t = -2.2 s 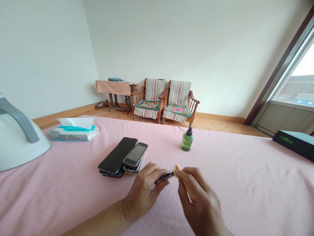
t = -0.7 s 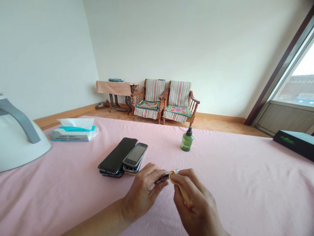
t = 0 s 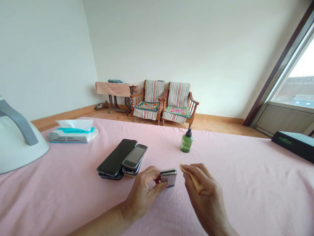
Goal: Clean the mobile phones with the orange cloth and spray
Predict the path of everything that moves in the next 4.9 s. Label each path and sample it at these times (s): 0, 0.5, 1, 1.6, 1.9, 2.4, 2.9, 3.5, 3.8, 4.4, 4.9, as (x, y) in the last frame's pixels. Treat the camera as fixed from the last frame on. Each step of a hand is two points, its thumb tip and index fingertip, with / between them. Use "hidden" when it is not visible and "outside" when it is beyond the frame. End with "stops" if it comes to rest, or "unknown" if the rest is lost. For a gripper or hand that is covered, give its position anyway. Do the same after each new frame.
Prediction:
silver and black keypad phone: (168, 178) (170, 182) (170, 190) (169, 192) (170, 193) (170, 193) (170, 194) (170, 193) stops
orange cloth: (194, 180) (188, 181) (187, 183) (184, 187) (183, 187) (183, 201) (172, 200) (182, 204) (175, 204) (195, 198) (191, 204)
left hand: (169, 180)/(166, 185) (167, 184)/(174, 177) (164, 187)/(175, 183) (164, 188)/(175, 185) (161, 196)/(176, 183) (169, 226)/(174, 185) (169, 226)/(173, 187) (169, 226)/(173, 187) (169, 226)/(174, 187) (170, 228)/(174, 185) (173, 220)/(178, 187)
right hand: (187, 175)/(181, 169) (183, 177)/(176, 175) (182, 179)/(175, 177) (184, 188)/(174, 189) (182, 186)/(173, 187) (180, 202)/(179, 215) (175, 202)/(178, 218) (174, 204)/(176, 219) (178, 205)/(178, 220) (185, 191)/(183, 198) (177, 182)/(179, 190)

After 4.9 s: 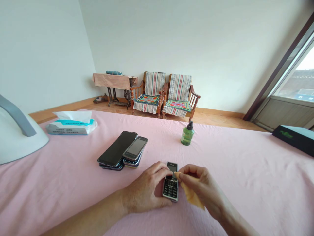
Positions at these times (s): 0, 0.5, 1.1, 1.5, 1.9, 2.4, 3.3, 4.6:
orange cloth: (192, 193) (194, 185) (188, 172) (183, 186) (183, 187) (178, 170) (170, 200) (174, 185)
left hand: (173, 208)/(178, 178) (173, 184)/(174, 165) (176, 204)/(172, 163) (176, 211)/(173, 161) (175, 212)/(172, 159) (175, 213)/(172, 159) stops
right hand: (178, 173)/(179, 180) (184, 164)/(183, 170) (180, 167)/(176, 169) (176, 182)/(173, 192) (175, 181)/(175, 193) (176, 170)/(172, 177) (176, 199)/(166, 206) (178, 184)/(175, 189)

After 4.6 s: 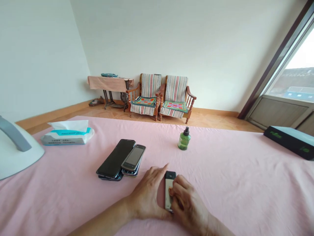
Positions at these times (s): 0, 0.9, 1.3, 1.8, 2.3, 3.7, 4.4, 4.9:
silver and black keypad phone: (169, 191) (172, 193) (171, 194) stops
orange cloth: (172, 193) (180, 180) (180, 186) (180, 188) (179, 189) (176, 183) (179, 183) (175, 182)
left hand: (172, 221)/(169, 165) (172, 225)/(169, 165) (172, 223)/(169, 166) (172, 223)/(169, 166) (171, 225)/(169, 167) (173, 224)/(171, 175) (173, 226)/(169, 174) (173, 227)/(170, 174)
right hand: (176, 192)/(173, 198) (178, 180)/(174, 185) (177, 182)/(170, 183) (177, 182)/(171, 185) (176, 182)/(170, 186) (179, 182)/(173, 185) (180, 184)/(174, 187) (181, 185)/(174, 187)

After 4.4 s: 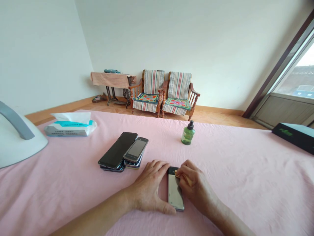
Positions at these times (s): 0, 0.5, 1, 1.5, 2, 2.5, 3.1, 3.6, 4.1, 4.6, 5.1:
orange cloth: (183, 176) (178, 174) (178, 174) (178, 173) (178, 174) (179, 175) (194, 176) (196, 180) (180, 174) stops
right hand: (184, 177)/(178, 180) (185, 178)/(178, 180) (185, 177)/(178, 179) (185, 176)/(178, 178) (185, 177)/(178, 180) (185, 178)/(178, 180) (186, 174)/(184, 177) (188, 167)/(187, 170) (180, 171)/(172, 173) (180, 172)/(173, 173) (180, 169)/(173, 173)

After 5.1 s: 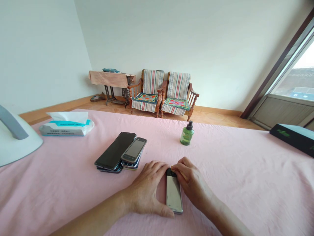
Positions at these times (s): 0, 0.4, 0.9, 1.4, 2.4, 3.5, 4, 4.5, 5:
orange cloth: (178, 172) (178, 173) (177, 174) (176, 175) (181, 180) (176, 175) (177, 174) (176, 175) (176, 172)
right hand: (179, 170)/(172, 174) (177, 172)/(171, 176) (176, 172)/(170, 177) (177, 174)/(171, 180) (178, 177)/(172, 183) (178, 175)/(173, 181) (179, 173)/(173, 178) stops

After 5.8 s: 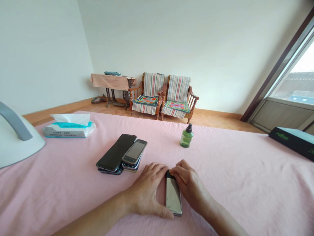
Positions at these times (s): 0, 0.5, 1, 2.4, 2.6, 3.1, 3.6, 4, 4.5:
orange cloth: (176, 175) (175, 176) (180, 175) (175, 178) (171, 177) (170, 175) (174, 174) (186, 203) (190, 197)
left hand: (175, 222)/(173, 172) (175, 222)/(173, 172) (175, 224)/(170, 167) (174, 221)/(172, 171) (174, 222)/(172, 173) (174, 222)/(172, 173) (174, 222)/(173, 172) (174, 224)/(173, 171) (176, 229)/(173, 171)
right hand: (177, 173)/(170, 179) (176, 175)/(171, 181) (184, 175)/(178, 179) (180, 181)/(174, 186) (175, 181)/(169, 187) (175, 179)/(169, 185) (176, 175)/(168, 179) (186, 207)/(174, 220) (195, 196)/(182, 202)

